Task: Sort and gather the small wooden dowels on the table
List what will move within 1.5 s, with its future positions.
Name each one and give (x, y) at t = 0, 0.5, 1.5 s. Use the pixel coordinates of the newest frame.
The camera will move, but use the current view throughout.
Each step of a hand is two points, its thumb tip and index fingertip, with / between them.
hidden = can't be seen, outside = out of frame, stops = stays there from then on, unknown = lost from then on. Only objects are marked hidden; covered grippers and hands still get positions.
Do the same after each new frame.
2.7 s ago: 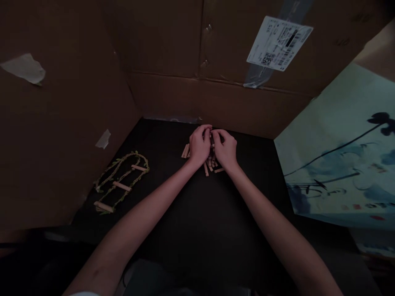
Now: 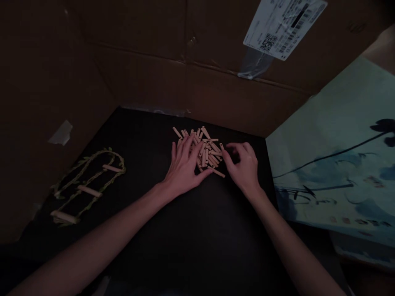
left hand: (211, 170)/(205, 142) (206, 164)/(206, 146) (181, 143)/(179, 139)
right hand: (226, 151)/(226, 148) (225, 159)/(224, 157) (225, 160)/(230, 159)

